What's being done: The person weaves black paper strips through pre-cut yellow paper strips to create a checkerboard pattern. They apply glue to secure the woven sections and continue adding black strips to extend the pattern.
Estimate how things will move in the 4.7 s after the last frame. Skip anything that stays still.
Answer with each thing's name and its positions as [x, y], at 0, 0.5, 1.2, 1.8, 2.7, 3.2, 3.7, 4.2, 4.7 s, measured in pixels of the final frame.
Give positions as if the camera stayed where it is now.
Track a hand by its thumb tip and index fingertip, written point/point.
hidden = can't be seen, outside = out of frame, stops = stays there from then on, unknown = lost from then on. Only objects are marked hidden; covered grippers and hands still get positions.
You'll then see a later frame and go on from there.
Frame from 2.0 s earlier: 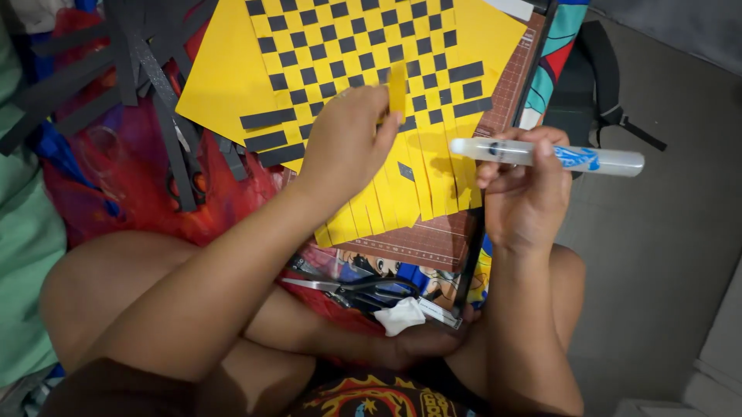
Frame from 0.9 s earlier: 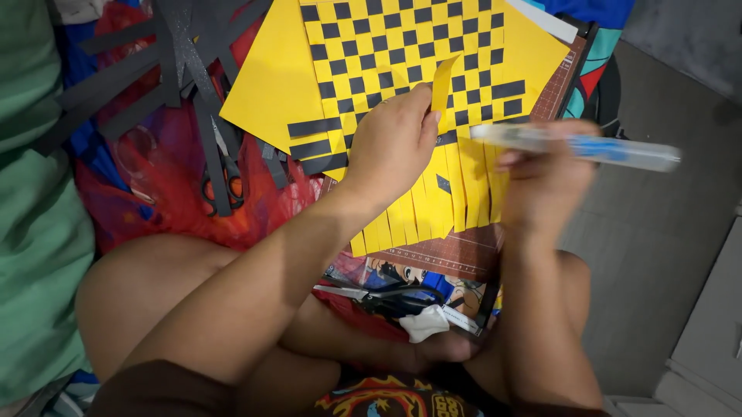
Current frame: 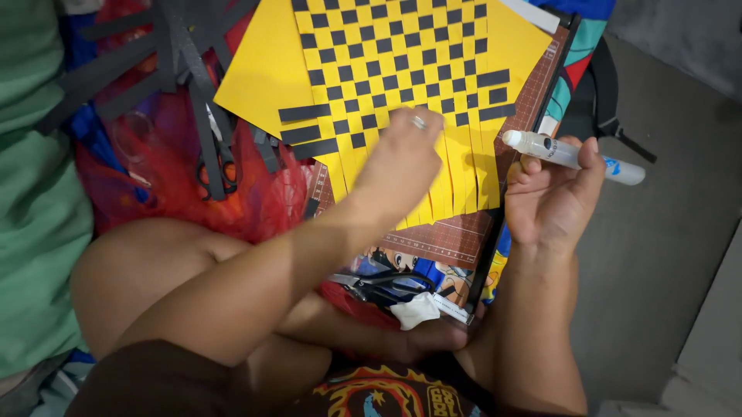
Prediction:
clear glue pen with blue label: [574, 156] [580, 157] [565, 165] [520, 143] [522, 109] [537, 141] [543, 141] [565, 153] [536, 162]
left hand: [408, 163]/[407, 153] [401, 148]/[406, 128] [403, 189]/[400, 148] [378, 95]/[371, 84] [380, 100]/[377, 92] [385, 131]/[383, 125] [357, 133]/[384, 112] [382, 132]/[378, 124] [358, 179]/[362, 164]
right hand: [598, 145]/[566, 149] [605, 150]/[573, 153] [589, 154]/[558, 158] [510, 129]/[505, 132] [532, 92]/[510, 100] [560, 128]/[527, 133] [563, 125]/[538, 126] [593, 137]/[562, 134] [558, 150]/[528, 157]

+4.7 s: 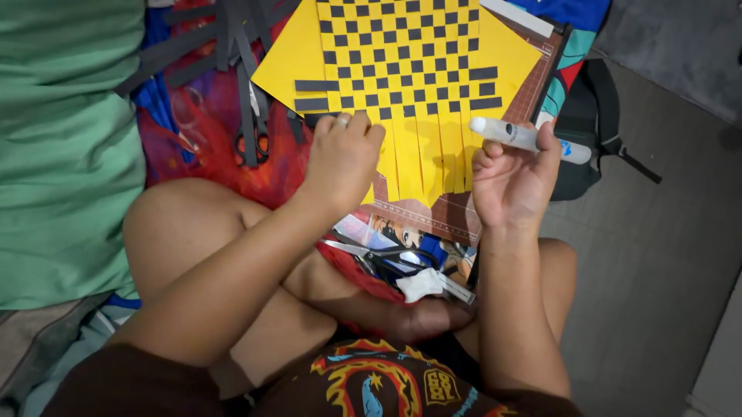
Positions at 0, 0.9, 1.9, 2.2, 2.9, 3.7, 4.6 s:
clear glue pen with blue label: [531, 140] [411, 114] [506, 117] [486, 121] [483, 115] [464, 121] [459, 121]
left hand: [369, 154]/[373, 139] [376, 87]/[365, 35] [370, 146]/[369, 135] [358, 116]/[370, 95] [355, 168]/[348, 120] [347, 178]/[356, 132] [350, 138]/[357, 108]
right hand: [551, 130]/[524, 136] [379, 103]/[393, 101] [526, 102]/[495, 101] [511, 103]/[479, 102] [507, 96]/[472, 95] [481, 102]/[451, 108] [476, 105]/[452, 113]

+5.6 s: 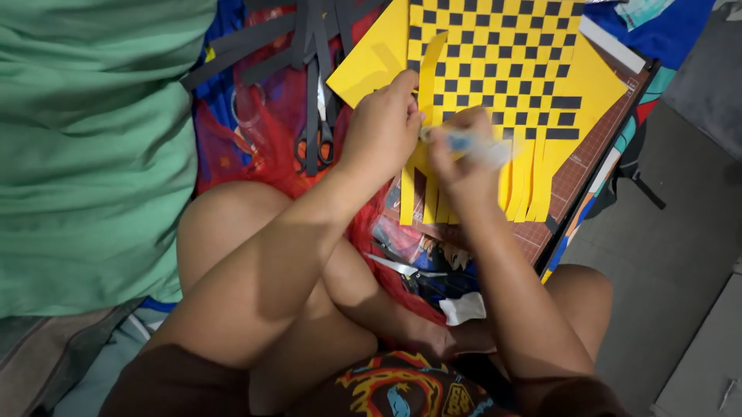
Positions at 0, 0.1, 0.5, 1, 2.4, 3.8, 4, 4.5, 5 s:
clear glue pen with blue label: [468, 144] [508, 122] [554, 145] [558, 149] [564, 157] [539, 162] [544, 164] [532, 163] [529, 163]
yellow and black woven paper sheet: [487, 90] [488, 92] [489, 96] [483, 98] [498, 103] [497, 99] [493, 97] stops
left hand: [420, 114]/[415, 92] [418, 116]/[415, 97] [403, 131]/[426, 127] [405, 160]/[424, 130] [417, 121]/[416, 123] [415, 123]/[438, 130] [402, 133]/[441, 135] [377, 137]/[432, 136] [396, 150]/[420, 146]
right hand: [434, 131]/[451, 127] [488, 113]/[491, 115] [574, 130]/[542, 130] [579, 136]/[549, 139] [570, 145]/[546, 148] [510, 149]/[520, 146] [517, 149]/[525, 145] [506, 155]/[513, 148] [503, 153]/[511, 146]

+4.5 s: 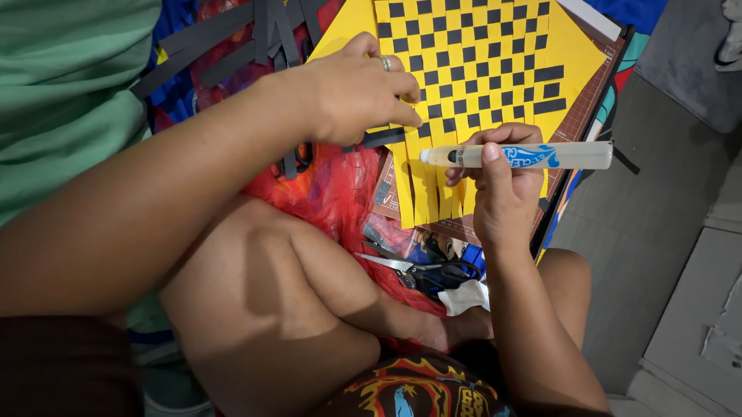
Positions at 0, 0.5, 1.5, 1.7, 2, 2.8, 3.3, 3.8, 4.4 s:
clear glue pen with blue label: [517, 155] [514, 155] [463, 146] [440, 154] [524, 150] [557, 160] [570, 168] [543, 138] [569, 183]
left hand: [351, 133]/[410, 128] [372, 145]/[398, 140] [407, 116]/[415, 118] [406, 119]/[410, 119] [408, 119]/[404, 118] [378, 211]/[402, 140] [381, 193]/[390, 131] [425, 209]/[404, 152] [389, 136]/[359, 82]
right hand: [490, 148]/[497, 139] [487, 146]/[494, 138] [421, 132]/[441, 129] [400, 138]/[420, 131] [513, 139]/[507, 135] [590, 153]/[547, 132] [603, 167]/[567, 156] [578, 137]/[539, 125] [600, 170]/[567, 170]

